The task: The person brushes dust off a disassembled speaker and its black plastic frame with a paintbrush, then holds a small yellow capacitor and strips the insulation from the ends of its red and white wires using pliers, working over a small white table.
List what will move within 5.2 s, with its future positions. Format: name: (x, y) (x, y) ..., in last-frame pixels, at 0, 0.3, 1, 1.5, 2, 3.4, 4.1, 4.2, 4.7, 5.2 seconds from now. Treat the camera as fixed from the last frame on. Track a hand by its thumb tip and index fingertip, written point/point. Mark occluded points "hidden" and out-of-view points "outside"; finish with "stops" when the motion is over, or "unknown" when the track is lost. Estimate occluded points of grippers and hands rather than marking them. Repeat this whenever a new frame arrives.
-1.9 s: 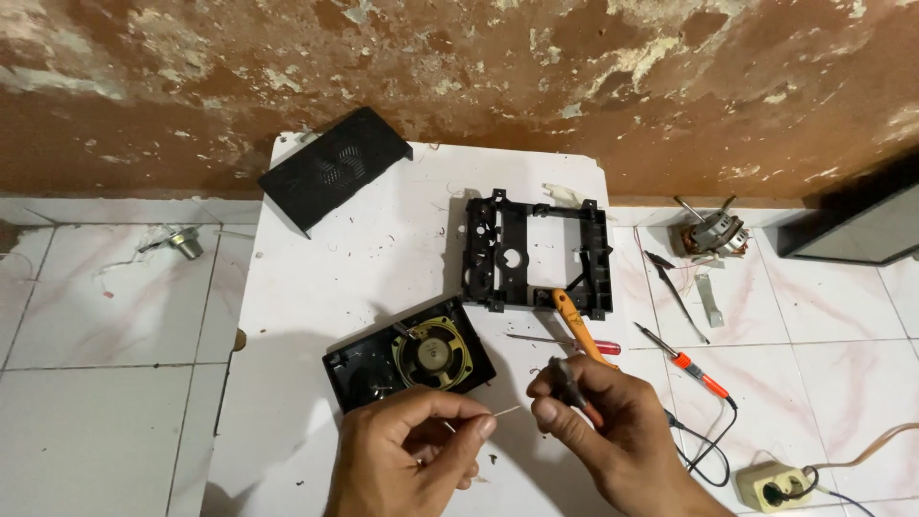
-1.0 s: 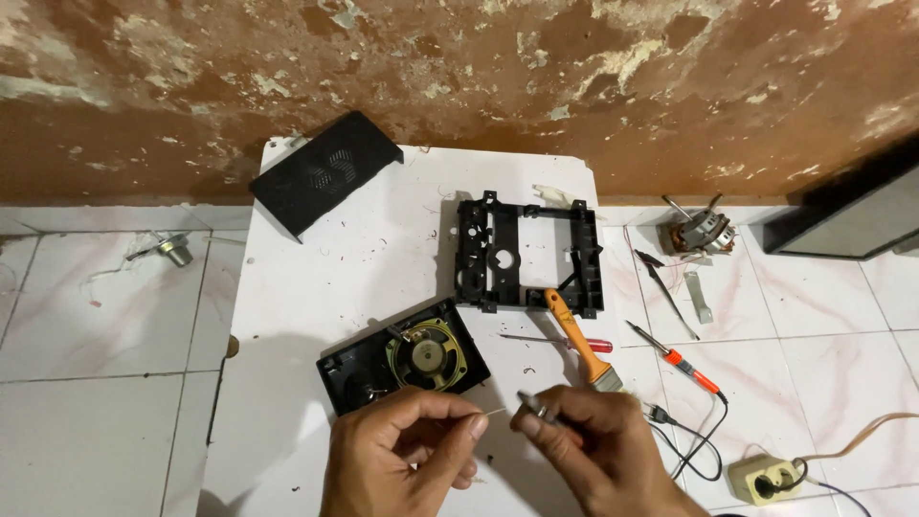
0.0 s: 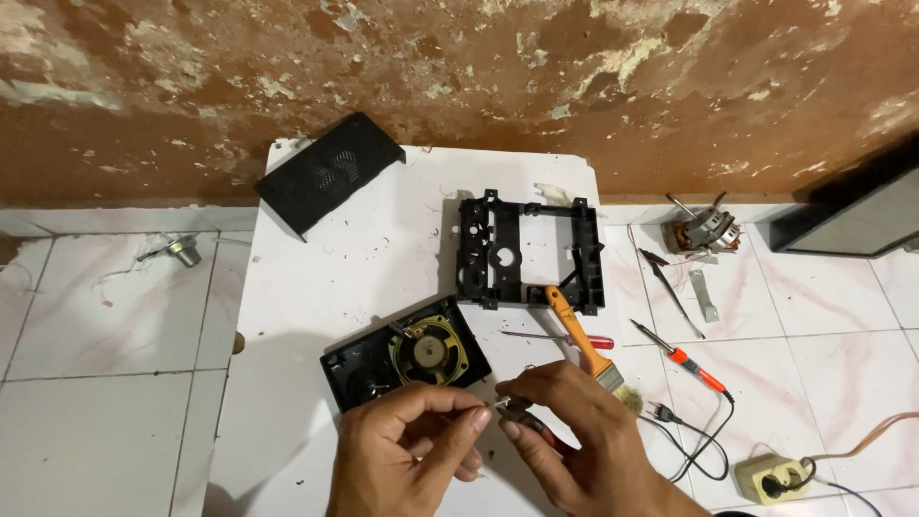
red-handled cutting pliers: (540, 428) (540, 427) (539, 443) (530, 437) (527, 435) (529, 433) (599, 405) (590, 416) (571, 434) (559, 455)
small yellow capacitor with red and white wires: (462, 434) (463, 436) (439, 456) (439, 456) (436, 456) (446, 462) (459, 459) (459, 460) (465, 454) (463, 472)
left hand: (483, 427)/(481, 424) (481, 426)/(480, 425) (493, 445)/(484, 433) (495, 449)/(488, 438) (493, 447)/(488, 435) (492, 451)/(480, 459) (494, 459)/(491, 462) (494, 458)/(489, 461) (496, 458)/(495, 455) (492, 477)/(492, 474)
right hand: (509, 431)/(505, 396) (510, 427)/(513, 404) (511, 445)/(510, 422) (513, 432)/(513, 406) (517, 432)/(516, 404) (515, 436)/(505, 391) (549, 420)/(540, 403) (542, 438)/(528, 412) (521, 444)/(530, 440) (522, 471)/(518, 458)

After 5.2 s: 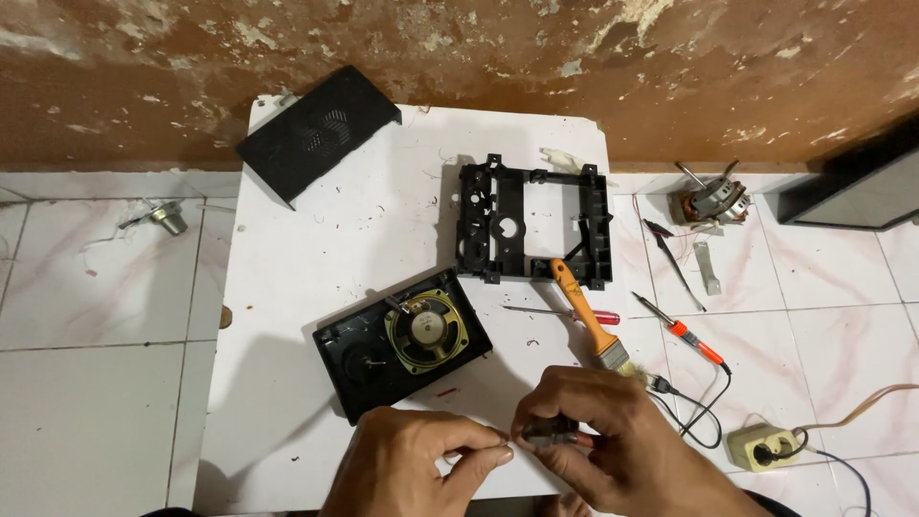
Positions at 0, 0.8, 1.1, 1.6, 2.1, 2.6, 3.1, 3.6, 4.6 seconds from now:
red-handled cutting pliers: (569, 437) (599, 414) (587, 437) (584, 434) (587, 430) (584, 435) (583, 438) (565, 402) (554, 420)
small yellow capacitor with red and white wires: (465, 452) (476, 450) (476, 452) (480, 453) (487, 450) (490, 447) (489, 445) (481, 433) (489, 430)
left hand: (495, 457)/(495, 454) (514, 460)/(476, 457) (517, 463)/(485, 448) (520, 469)/(495, 453) (500, 442)/(501, 436) (496, 435)/(496, 430) (496, 429)/(493, 436) (487, 421)/(487, 402) (493, 434)/(491, 420)
right hand: (529, 453)/(525, 439) (540, 422)/(538, 411) (528, 446)/(527, 425) (526, 443)/(524, 418) (530, 439)/(528, 416) (530, 448)/(522, 420) (532, 448)/(518, 411) (532, 405)/(526, 388) (518, 427)/(514, 401)

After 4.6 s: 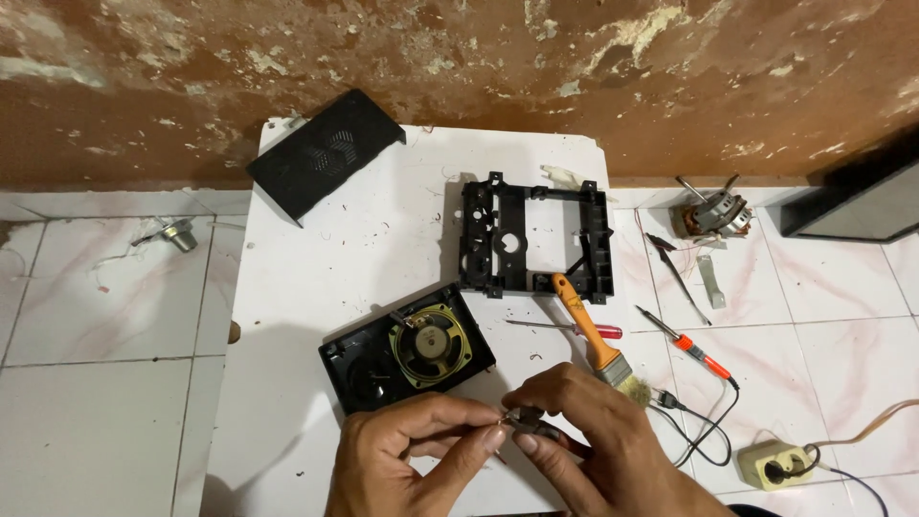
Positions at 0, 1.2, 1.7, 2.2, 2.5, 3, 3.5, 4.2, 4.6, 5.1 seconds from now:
red-handled cutting pliers: (553, 432) (581, 419) (580, 451) (561, 454) (560, 467) (585, 445) (580, 460) (574, 458) (584, 441) (585, 441)
small yellow capacitor with red and white wires: (490, 442) (494, 459) (485, 464) (465, 463) (459, 462) (448, 460) (454, 466) (466, 463) (465, 454) (454, 462)
left hand: (494, 447)/(492, 433) (501, 448)/(501, 438) (510, 457)/(511, 450) (514, 475)/(498, 470) (513, 483)/(488, 472) (519, 479)/(483, 471) (525, 488)/(497, 470) (525, 487)/(495, 469) (520, 475)/(500, 461) (507, 461)/(503, 452)
right hand: (518, 439)/(513, 413) (546, 421)/(549, 415) (530, 450)/(534, 441) (528, 464)/(529, 454) (536, 477)/(526, 461) (536, 451)/(543, 447) (526, 471)/(529, 451) (523, 468)/(534, 463) (534, 451)/(538, 438) (533, 448)/(540, 436)

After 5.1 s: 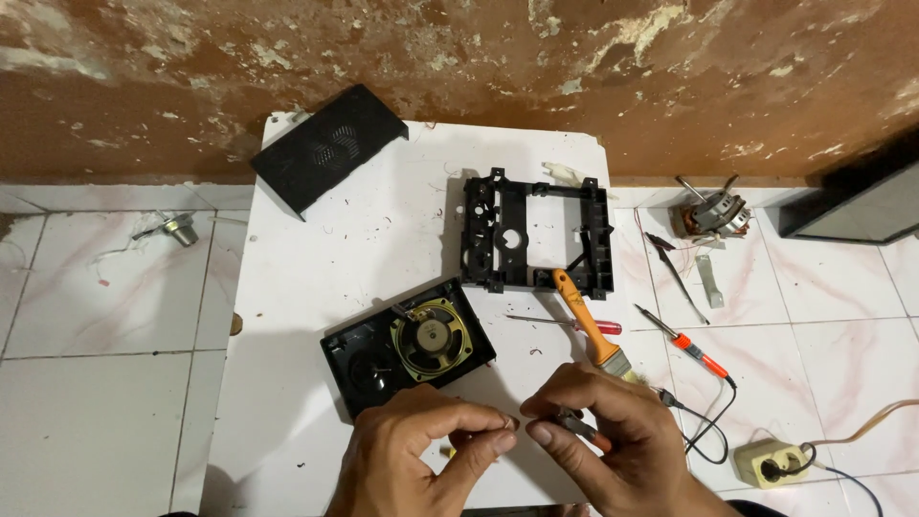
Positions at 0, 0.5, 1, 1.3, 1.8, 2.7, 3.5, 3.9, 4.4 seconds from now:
red-handled cutting pliers: (583, 429) (574, 438) (563, 442) (579, 422) (574, 396) (566, 431) (569, 428) (583, 415) (573, 418)
small yellow capacitor with red and white wires: (454, 449) (465, 452) (471, 448) (463, 445) (461, 440) (467, 435) (465, 439) (454, 446) (456, 437)
left hand: (506, 449)/(502, 441) (503, 459)/(502, 455) (505, 461)/(501, 456) (501, 457)/(498, 451) (500, 443)/(496, 421) (503, 445)/(495, 448) stops
right hand: (532, 436)/(539, 424) (520, 453)/(533, 446) (524, 452)/(534, 445) (543, 430)/(537, 419) (542, 402)/(536, 381) (522, 440)/(534, 438) (525, 433)/(534, 433) (535, 425)/(537, 417) (532, 420)/(539, 420)

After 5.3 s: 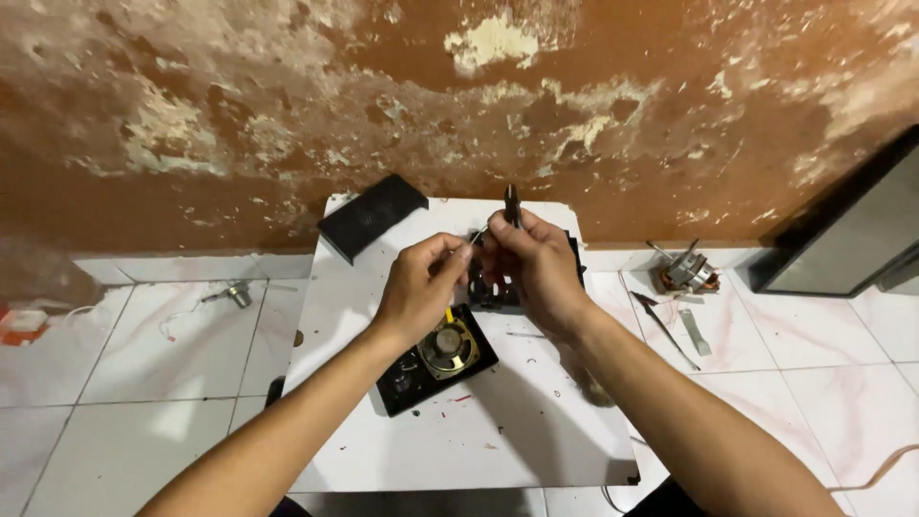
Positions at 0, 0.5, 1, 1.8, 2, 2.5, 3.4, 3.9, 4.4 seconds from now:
red-handled cutting pliers: (513, 223) (523, 242) (520, 258) (522, 256) (515, 259) (508, 270) (513, 291) stops
small yellow capacitor with red and white wires: (451, 309) (466, 277) (480, 296) (481, 318) (471, 329) (458, 336) (469, 344) (464, 346) (461, 349)
left hand: (463, 254)/(475, 265) (474, 271)/(478, 264) (486, 266)/(493, 269) (490, 266)/(497, 270) (482, 268)/(491, 273) (474, 288)/(478, 292) (480, 305)/(483, 308) (476, 307)/(479, 308) (472, 308)/(476, 310)
right hand: (496, 220)/(494, 239) (510, 239)/(507, 254) (504, 253)/(498, 267) (498, 255)/(494, 259) (491, 257)/(488, 265) (487, 274)/(485, 283) (491, 295)/(489, 301) stops

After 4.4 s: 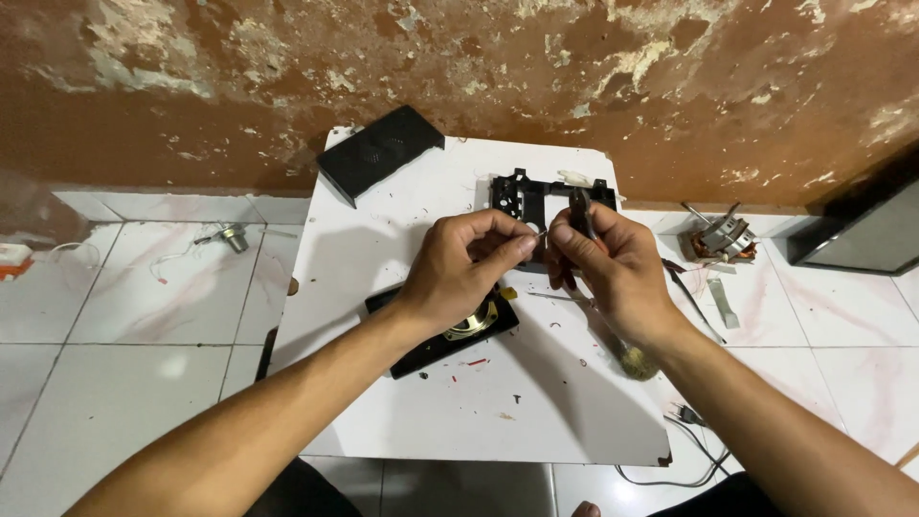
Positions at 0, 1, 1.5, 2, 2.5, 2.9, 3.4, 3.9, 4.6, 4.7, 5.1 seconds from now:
red-handled cutting pliers: (583, 224) (585, 228) (560, 247) (558, 246) (560, 246) (559, 242) (576, 233) (562, 246) (548, 260) (548, 260) (563, 243)
small yellow capacitor with red and white wires: (510, 290) (506, 284) (494, 293) (490, 288) (496, 288) (496, 287) (491, 282) (492, 275) (500, 272) stops
left hand: (529, 243)/(531, 246) (534, 239)/(537, 238) (524, 232)/(529, 235) (523, 235)/(526, 236) (523, 235)/(527, 234) (522, 233)/(525, 234) (519, 228)/(521, 231) (523, 232)/(524, 231) (522, 223)/(518, 220) (516, 214)/(511, 213) (527, 219)/(510, 192)
right hand: (557, 230)/(552, 238) (557, 236)/(553, 243) (535, 251)/(536, 254) (539, 249)/(538, 258) (539, 247)/(541, 265) (536, 248)/(541, 270) (558, 238)/(559, 228) (544, 253)/(544, 239) (511, 289)/(523, 281) (515, 286)/(523, 276) (529, 250)/(532, 259)

